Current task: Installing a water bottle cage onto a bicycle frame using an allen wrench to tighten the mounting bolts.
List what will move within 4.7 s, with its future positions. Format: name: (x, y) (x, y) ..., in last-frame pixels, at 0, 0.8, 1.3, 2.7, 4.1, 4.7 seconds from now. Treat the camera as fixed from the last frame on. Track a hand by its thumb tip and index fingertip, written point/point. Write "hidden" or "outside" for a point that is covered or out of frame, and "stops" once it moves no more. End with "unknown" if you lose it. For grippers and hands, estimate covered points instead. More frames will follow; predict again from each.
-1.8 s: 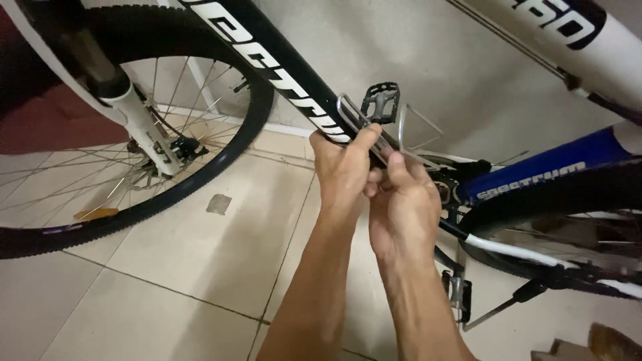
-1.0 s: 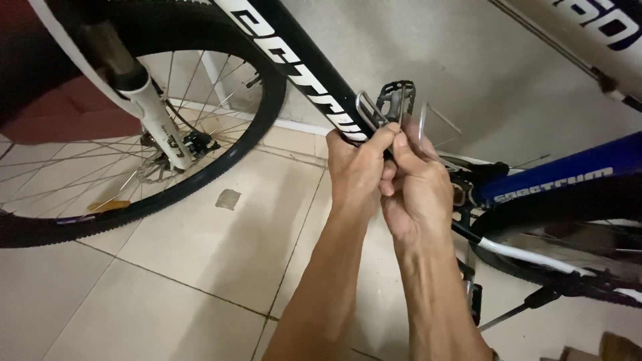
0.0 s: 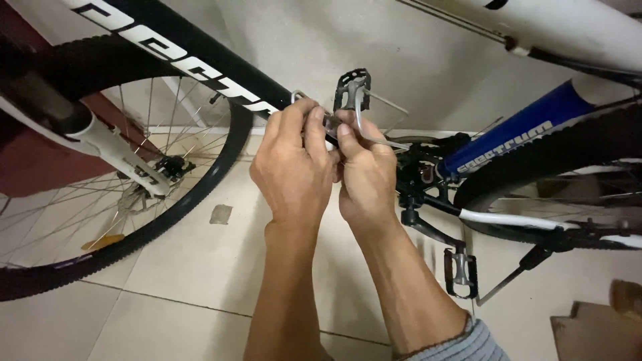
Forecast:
silver wire bottle cage: (353, 116) (355, 117) (357, 116) (390, 125) stops
small dark allen wrench: (331, 119) (354, 131) (354, 132) (357, 92) (353, 128) (350, 107)
left hand: (319, 112)/(315, 104) (356, 143)/(356, 144) (346, 136)/(345, 143) (350, 104)/(345, 116) (355, 124)/(348, 124) (357, 95)/(347, 95)
right hand: (341, 125)/(338, 113) (366, 148)/(366, 138) (359, 144)/(361, 136) (435, 150)/(430, 143) (442, 155)/(430, 148) (439, 156)/(430, 146)

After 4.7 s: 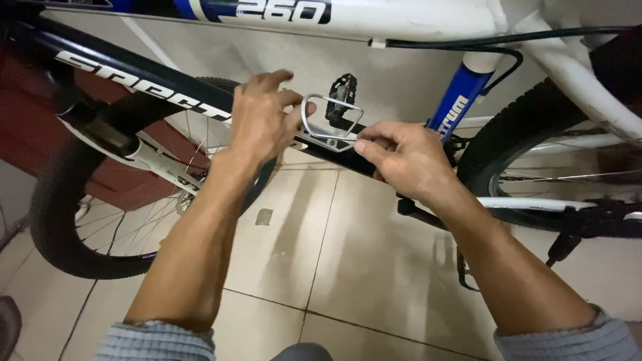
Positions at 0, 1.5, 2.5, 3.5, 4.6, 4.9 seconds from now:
small dark allen wrench: (303, 112) hidden (301, 130) (311, 111) (295, 121) (306, 133)
left hand: (305, 102)/(301, 103) (314, 121)/(296, 123) (297, 138)/(298, 132) (318, 118)/(300, 124) (285, 120)/(289, 117) (302, 143)/(305, 134)
right hand: (363, 144)/(364, 136) (353, 140)/(350, 137) (351, 144)/(349, 140) (325, 199)/(328, 196) (331, 194)/(336, 193) (332, 198)/(335, 195)

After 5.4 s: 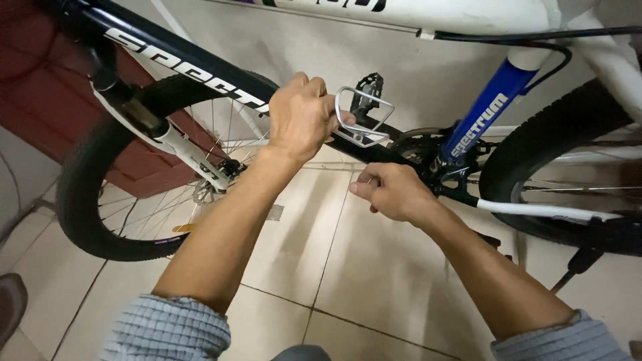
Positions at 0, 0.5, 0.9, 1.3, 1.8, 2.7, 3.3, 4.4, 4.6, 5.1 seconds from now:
small dark allen wrench: (333, 107) (333, 89) (337, 103) (341, 115) (345, 131) (333, 108) (339, 90) hidden hidden hidden
left hand: (349, 112)/(330, 113) (339, 99)/(331, 101) (332, 120)/(326, 121) (334, 130)/(340, 118) (343, 131)/(342, 117) (337, 115)/(334, 114) (334, 108)/(338, 89) (334, 130)/(338, 126) (340, 126)/(342, 126) (348, 120)/(332, 115)
right hand: (355, 188)/(359, 187) (358, 186)/(361, 184) (353, 185)/(355, 183) (350, 185)/(351, 182) (350, 175)/(350, 172) (343, 171)/(345, 164) (341, 177)/(340, 181) (346, 177)/(347, 172) (347, 178)/(348, 173) (346, 179)/(346, 181)

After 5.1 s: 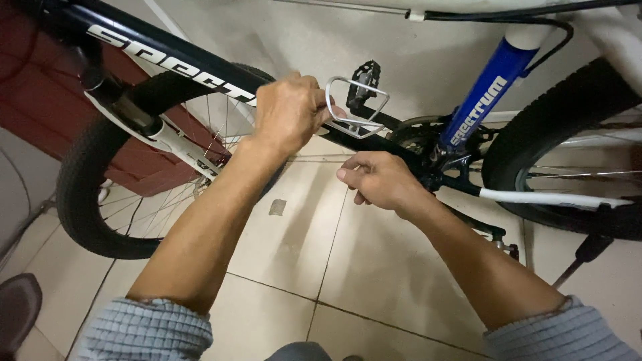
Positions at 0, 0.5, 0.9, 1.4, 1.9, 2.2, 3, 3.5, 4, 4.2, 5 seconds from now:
small dark allen wrench: hidden hidden (320, 77) (322, 105) (323, 133) (334, 131) (340, 97) hidden hidden hidden hidden
left hand: (341, 111)/(324, 106) (333, 95)/(337, 79) (329, 108)/(324, 93) (322, 113)/(324, 111) (332, 119)/(331, 115) (341, 116)/(328, 110) (338, 96)/(318, 100) (338, 96)/(348, 79) (326, 104)/(325, 86) (326, 104)/(313, 97) (340, 116)/(329, 113)
right hand: (340, 172)/(341, 174) (340, 172)/(341, 175) (343, 171)/(344, 175) (342, 171)/(345, 167) (342, 171)/(346, 167) (341, 173)/(343, 168) (342, 173)/(343, 178) (344, 171)/(345, 177) (347, 168)/(346, 172) (345, 164)/(347, 165) (344, 135)/(336, 145)

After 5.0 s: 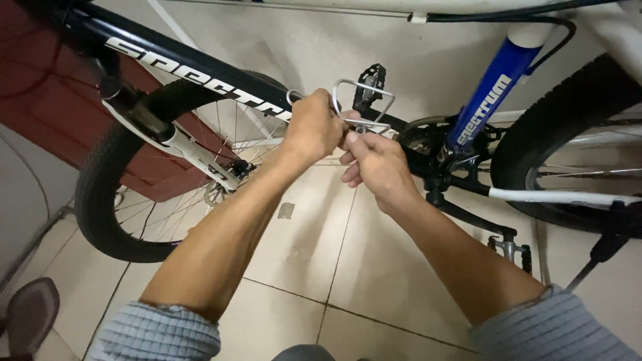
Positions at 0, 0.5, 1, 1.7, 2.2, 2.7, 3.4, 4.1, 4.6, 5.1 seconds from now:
small dark allen wrench: hidden hidden hidden (334, 86) (317, 89) (318, 92) (315, 93) (343, 133) (347, 120) (349, 90)
left hand: (346, 118)/(335, 116) (328, 111)/(331, 114) (333, 104)/(321, 110) (332, 107)/(327, 108) (332, 108)/(327, 109) (335, 108)/(326, 110) (319, 109)/(309, 93) (341, 136)/(345, 128) (348, 114)/(338, 115) (351, 95)/(348, 93)
right hand: (350, 137)/(342, 147) (355, 131)/(344, 138) (352, 136)/(341, 145) (350, 140)/(341, 152) (342, 145)/(335, 157) (335, 138)/(339, 126) (333, 148)/(335, 98) (340, 157)/(339, 119) (344, 148)/(352, 110) (344, 152)/(348, 119)

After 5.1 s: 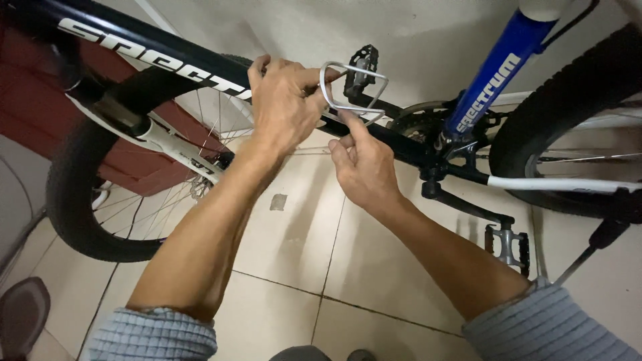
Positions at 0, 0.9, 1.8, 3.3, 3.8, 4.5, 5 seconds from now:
small dark allen wrench: (336, 76) hidden (312, 124) (451, 340) (485, 350) hidden hidden
left hand: (339, 82)/(336, 80) (317, 91)/(317, 102) (303, 120)/(293, 109) (445, 339)/(449, 340) (454, 336)/(459, 328) (361, 189)/(358, 181) (347, 143)/(344, 135)
right hand: (334, 145)/(337, 109) (333, 141)/(334, 113) (320, 156)/(322, 138) outside/(573, 359) outside/(504, 342) (480, 358)/(468, 332) (402, 192)/(409, 187)

